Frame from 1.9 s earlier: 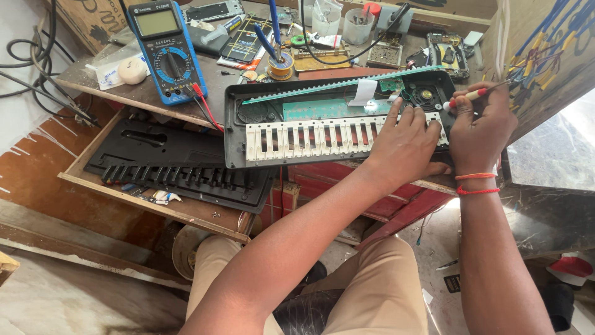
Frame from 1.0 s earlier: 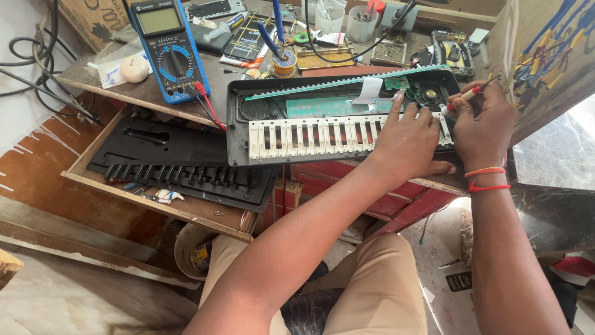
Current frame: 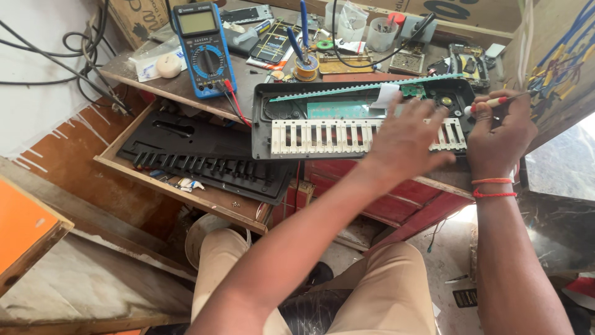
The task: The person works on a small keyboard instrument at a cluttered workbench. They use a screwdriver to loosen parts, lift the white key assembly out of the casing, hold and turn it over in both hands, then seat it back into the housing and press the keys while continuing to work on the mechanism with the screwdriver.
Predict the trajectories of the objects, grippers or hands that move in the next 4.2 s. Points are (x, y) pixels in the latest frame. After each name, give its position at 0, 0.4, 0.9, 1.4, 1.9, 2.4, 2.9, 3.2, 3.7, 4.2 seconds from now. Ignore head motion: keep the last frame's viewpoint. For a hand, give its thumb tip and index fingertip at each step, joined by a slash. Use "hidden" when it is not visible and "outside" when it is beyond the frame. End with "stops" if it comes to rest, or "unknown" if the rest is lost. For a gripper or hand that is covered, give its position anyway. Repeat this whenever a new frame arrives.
red and white screwdriver: (497, 101) (491, 103) (495, 102) (495, 102) (492, 102) (492, 102) (521, 103) (534, 108) (524, 112) (530, 118)
left hand: (449, 159)/(442, 110) (280, 119)/(285, 113) (288, 180)/(279, 117) (290, 177)/(278, 116) (288, 174)/(281, 111) (288, 173)/(281, 123) (290, 164)/(283, 135) (288, 162)/(279, 146) (290, 165)/(281, 152) (300, 176)/(294, 154)
right hand: (483, 103)/(489, 102) (478, 104)/(485, 102) (480, 105)/(488, 103) (478, 105)/(488, 102) (478, 107)/(485, 102) (476, 107)/(483, 106) (506, 112)/(512, 99) (525, 115)/(520, 98) (513, 125)/(509, 104) (516, 133)/(510, 116)

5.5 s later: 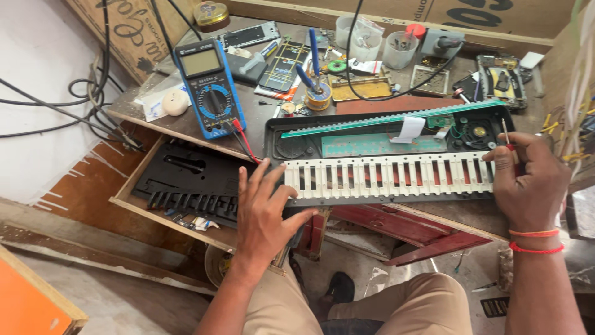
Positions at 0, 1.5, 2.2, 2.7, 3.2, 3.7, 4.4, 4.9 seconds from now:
red and white screwdriver: (510, 147) (528, 144) (523, 145) (530, 145) (524, 142) (554, 139) (531, 151) (563, 153)
opened black toy keyboard with white keys: (389, 156) (393, 154) (398, 156) (396, 155) (392, 152) (379, 148) (369, 146) (368, 144)
left hand: (312, 212)/(293, 196) (323, 216)/(297, 174) (321, 212)/(297, 169) (324, 210)/(309, 165) (335, 207)/(309, 158) (429, 221)/(420, 165) (486, 226)/(459, 157) (479, 209)/(467, 161)
right hand: (504, 145)/(508, 144) (517, 144)/(522, 145) (513, 144)/(517, 144) (519, 145)/(524, 144) (514, 139)/(517, 142) (551, 131)/(547, 127) (536, 140)/(545, 128) (541, 143)/(538, 139)

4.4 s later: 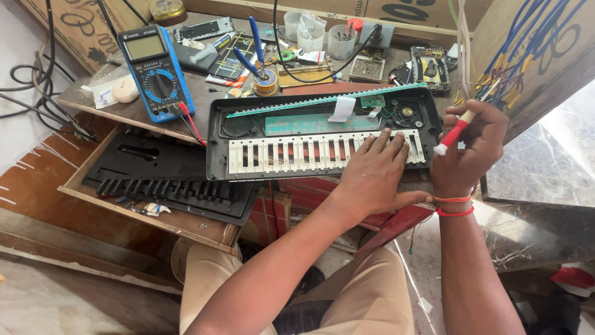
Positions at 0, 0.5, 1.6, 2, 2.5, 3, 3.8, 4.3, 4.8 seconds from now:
red and white screwdriver: (457, 130) (482, 130) (483, 113) (476, 112) (475, 108) (468, 107) (459, 112) (370, 133) (279, 131)
opened black toy keyboard with white keys: (324, 134) (323, 133) (336, 133) (348, 130) (348, 127) (349, 125) (342, 126) (345, 127) (347, 128)
left hand: (427, 203)/(403, 141) (422, 188)/(409, 145) (294, 197)/(296, 205) (239, 171)/(247, 173) (246, 167)/(247, 173) (254, 159)/(254, 162) (243, 163)/(248, 167) (244, 163)/(248, 174) (251, 166)/(254, 172)
right hand: (462, 120)/(466, 108) (463, 120)/(463, 119) (470, 114)/(470, 119) (473, 109)/(466, 114) (462, 108)/(459, 116) (452, 110)/(453, 114) (439, 112)/(451, 109) (350, 132)/(351, 120) (277, 145)/(272, 132)

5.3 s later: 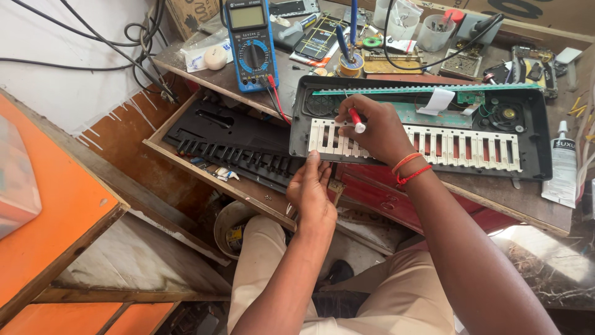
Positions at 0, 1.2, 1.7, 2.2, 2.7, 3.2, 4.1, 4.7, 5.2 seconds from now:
left hand: (314, 155)/(317, 160) (315, 155)/(312, 160) (315, 154)/(312, 159) (306, 150)/(305, 156) (310, 155)/(309, 156) (310, 155)/(309, 155) (308, 156)/(305, 156) (309, 154)/(320, 156) (322, 155)/(322, 158)

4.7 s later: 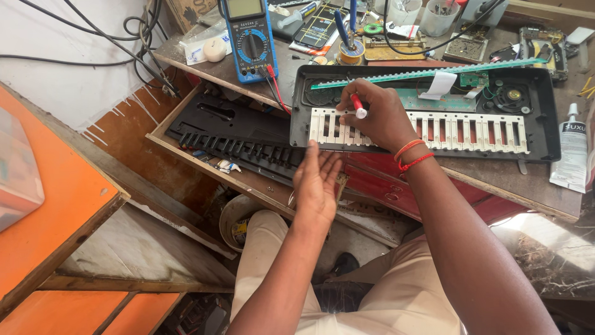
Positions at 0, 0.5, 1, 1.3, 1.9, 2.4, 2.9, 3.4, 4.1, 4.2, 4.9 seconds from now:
red and white screwdriver: (356, 101) (356, 101) (356, 100) (356, 101) (357, 101) (357, 100) (516, 115) (571, 136) (584, 136) (583, 134) (504, 138)
opened black toy keyboard with white keys: (425, 112) (425, 112) (425, 111) (425, 112) (425, 111) (423, 111) (418, 112) (410, 115) (405, 117) (408, 116) (415, 115)
left hand: (312, 145)/(322, 147) (324, 146)/(325, 149) (325, 147)/(322, 148) (324, 144)/(331, 148) (328, 147)/(329, 148) (334, 141)/(342, 143) (343, 145)/(349, 152) (337, 149)/(342, 155) (334, 151)/(336, 155) (335, 151)/(335, 154) (340, 150)/(335, 148)
right hand: (342, 121)/(348, 103) (341, 120)/(347, 102) (341, 121)/(347, 103) (342, 120)/(348, 102) (342, 120)/(347, 103) (339, 113)/(346, 100) (485, 107)/(479, 110) (548, 121)/(537, 130) (571, 117)/(551, 128) (569, 118)/(546, 131) (481, 126)/(490, 123)

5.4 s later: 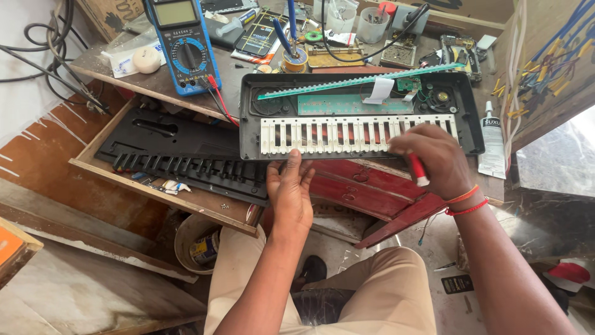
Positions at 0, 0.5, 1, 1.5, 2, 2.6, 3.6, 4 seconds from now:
red and white screwdriver: (415, 162) (417, 148) (416, 137) (426, 126) (426, 129) (433, 125) (481, 120) (469, 119)
left hand: (296, 154)/(289, 153) (297, 153)/(292, 153) (290, 155)/(291, 159) (295, 157)/(296, 156) (280, 163)/(282, 170) (397, 179)/(364, 118) (408, 181)/(374, 134) (420, 177)/(395, 123)
right hand: (405, 152)/(396, 138) (412, 143)/(400, 137) (405, 131)/(409, 120) (413, 121)/(417, 115) (412, 123)/(415, 117) (423, 122)/(422, 114) (466, 107)/(472, 117) (456, 109)/(461, 117)

